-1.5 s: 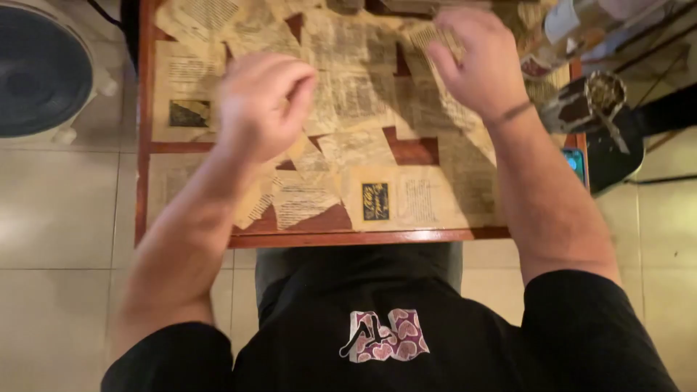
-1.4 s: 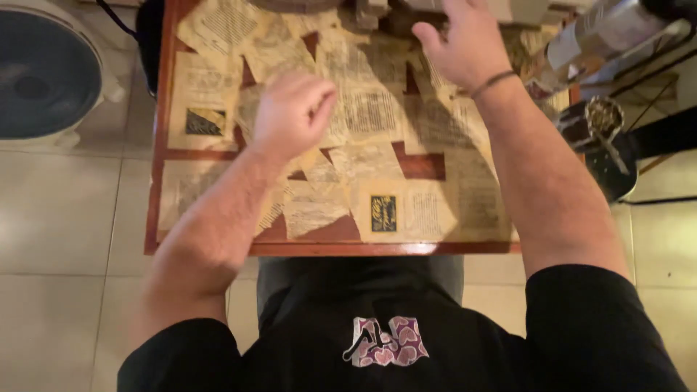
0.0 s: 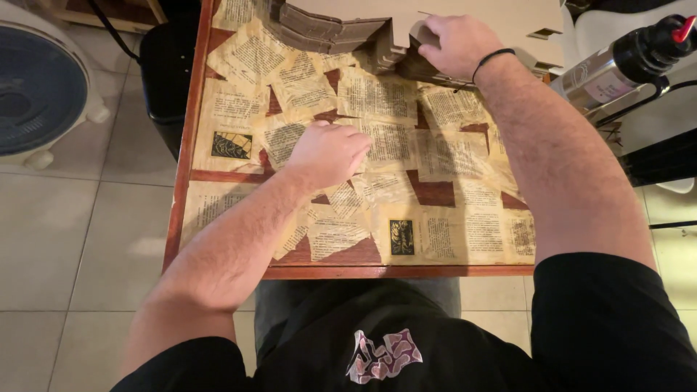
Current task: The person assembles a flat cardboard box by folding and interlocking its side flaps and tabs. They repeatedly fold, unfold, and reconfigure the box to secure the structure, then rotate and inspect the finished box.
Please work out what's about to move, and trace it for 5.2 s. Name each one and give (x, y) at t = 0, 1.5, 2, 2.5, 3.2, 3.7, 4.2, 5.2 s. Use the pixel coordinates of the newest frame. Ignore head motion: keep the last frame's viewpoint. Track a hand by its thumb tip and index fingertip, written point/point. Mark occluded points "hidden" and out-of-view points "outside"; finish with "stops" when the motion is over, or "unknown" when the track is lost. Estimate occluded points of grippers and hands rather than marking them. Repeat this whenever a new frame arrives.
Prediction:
brown cardboard box: (457, 20) hidden (410, 78) (357, 147) (356, 148) (397, 148) (407, 142) (393, 157)
left hand: (365, 148)/(367, 155) (353, 126)/(354, 122) (230, 67)/(250, 33) (241, 122)/(246, 100) (250, 130)/(246, 113) (261, 86)/(297, 91) (300, 101)/(334, 93) (303, 128)/(300, 94)

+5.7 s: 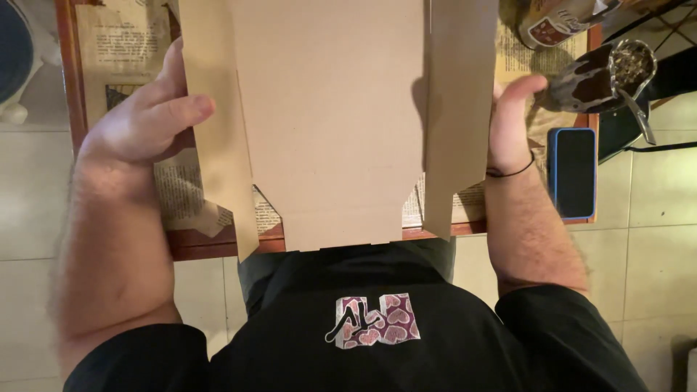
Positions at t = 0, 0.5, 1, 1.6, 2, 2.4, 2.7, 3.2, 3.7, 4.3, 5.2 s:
brown cardboard box: (335, 103) (335, 106) (332, 108) (342, 114) (339, 121) (341, 128) (343, 129) (345, 131) (345, 133) (347, 130) (353, 107)
left hand: (203, 103)/(217, 38) (205, 103)/(231, 39) (205, 104)/(234, 42) (204, 139)/(242, 35) (203, 135)/(238, 26) (210, 128)/(260, 62) (217, 123)/(267, 79) (203, 131)/(270, 74) (203, 128)/(257, 91) (197, 122)/(260, 69) (210, 74)/(247, 31)
right hand: (514, 80)/(434, 77) (398, 123)/(449, 42) (394, 121)/(444, 45) (509, 73)/(437, 54) (485, 78)/(440, 43) (486, 82)/(437, 59) (485, 88)/(437, 73) (479, 85)/(430, 69) (481, 87)/(436, 86) (490, 74)/(457, 73) (533, 44)/(496, 19)

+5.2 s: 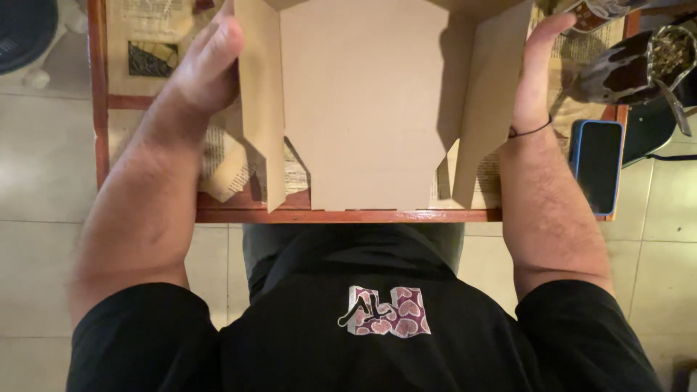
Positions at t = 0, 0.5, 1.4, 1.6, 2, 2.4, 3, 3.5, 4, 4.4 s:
brown cardboard box: (372, 82) (381, 101) (378, 87) (379, 86) (380, 87) (374, 85) stops
left hand: (232, 22)/outside (183, 107)/(212, 81) (258, 125)/(257, 127) (249, 109)/(249, 112) (312, 103)/(287, 116) (314, 87)/(300, 104) (318, 97)/(307, 105) (312, 104)/(300, 111) (310, 106)/(295, 119) (306, 104)/(291, 124)
right hand: (570, 24)/outside (565, 119)/(531, 107) (489, 129)/(506, 120) (485, 126)/(510, 121) (473, 111)/(487, 117) (476, 101)/(476, 104) (464, 107)/(466, 108) (453, 115)/(451, 116) stops

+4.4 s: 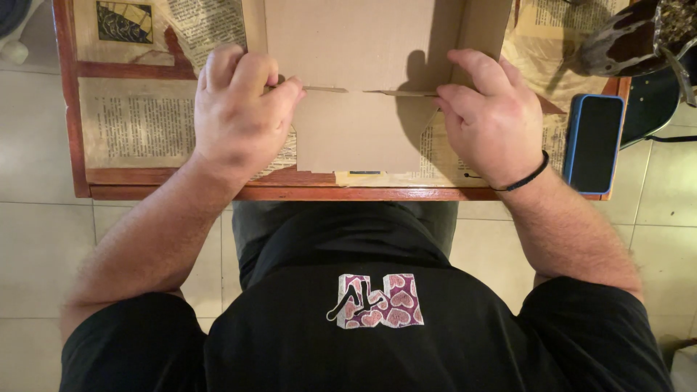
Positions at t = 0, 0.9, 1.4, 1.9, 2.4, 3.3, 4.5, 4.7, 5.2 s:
brown cardboard box: (365, 57) (363, 61) (359, 67) (358, 65) (361, 54) (363, 37) (353, 58) (353, 61) (370, 61)
left hand: (294, 78)/(277, 98) (194, 111)/(205, 80) (276, 157)/(265, 115) (310, 176)/(298, 120) (304, 118)/(282, 73) (301, 60)/(270, 63) (208, 65)/(175, 4) (212, 75)/(184, 10) (226, 150)/(248, 110)
right hand: (445, 90)/(442, 92) (503, 105)/(502, 86) (421, 171)/(426, 113) (405, 165)/(406, 123) (405, 130)/(412, 74) (414, 86)/(440, 51) (506, 106)/(481, 81) (498, 102)/(481, 95) (493, 100)/(474, 91)

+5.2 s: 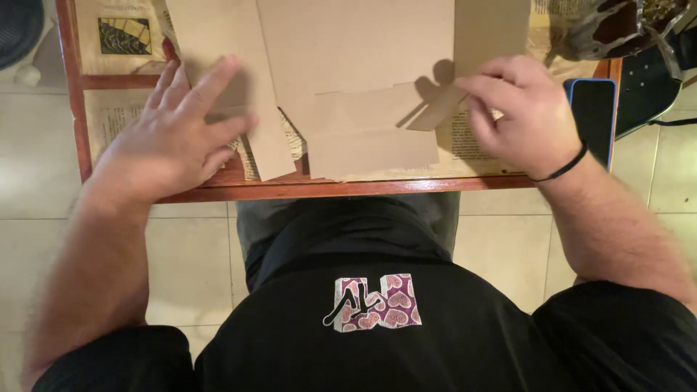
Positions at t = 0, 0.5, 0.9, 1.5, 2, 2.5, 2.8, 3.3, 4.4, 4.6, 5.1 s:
brown cardboard box: (359, 60) (344, 73) (339, 78) (343, 75) (341, 88) (348, 88) (352, 75) (350, 66) (343, 54) (349, 50) (362, 38)
left hand: (225, 153)/(245, 114) (238, 126)/(233, 132) (214, 139)/(229, 160) (208, 144)/(223, 142) (263, 131)/(261, 131) (278, 129)/(285, 132) (291, 134)/(294, 116) (333, 217)/(316, 128) (311, 156)/(317, 99) (302, 113)/(304, 116) (312, 80)/(320, 62)
right hand: (481, 90)/(461, 82) (447, 116)/(436, 118) (451, 133)/(434, 138) (436, 136)/(430, 130) (430, 129)/(423, 129) (434, 142)/(420, 135) (422, 124)/(414, 123) (418, 155)/(409, 131) (411, 143)/(422, 142) (426, 106)/(428, 111) (427, 64)/(423, 49)

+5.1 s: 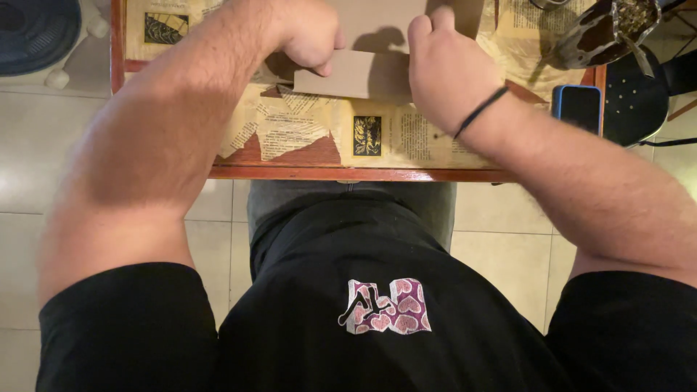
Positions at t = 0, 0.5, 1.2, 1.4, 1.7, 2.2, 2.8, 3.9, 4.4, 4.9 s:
brown cardboard box: (372, 38) (376, 36) (363, 37) (359, 38) (362, 44) (356, 71) (353, 86) (352, 112) (352, 111) (354, 93)
left hand: (327, 73)/(334, 61) (332, 67)/(327, 57) (317, 89)/(322, 80) (315, 88)/(321, 85) (316, 91)/(327, 96) (321, 149)/(313, 157) (317, 157)/(317, 163) (287, 178)/(284, 172) (288, 195)/(284, 178) (273, 188)/(263, 186)
right hand: (429, 62)/(426, 50) (446, 91)/(424, 94) (399, 95)/(399, 88) (394, 100)/(389, 89) (403, 105)/(392, 108) (405, 149)/(402, 150) (392, 152)/(363, 132) (473, 194)/(451, 149) (448, 197)/(420, 159) (473, 144)/(456, 110)

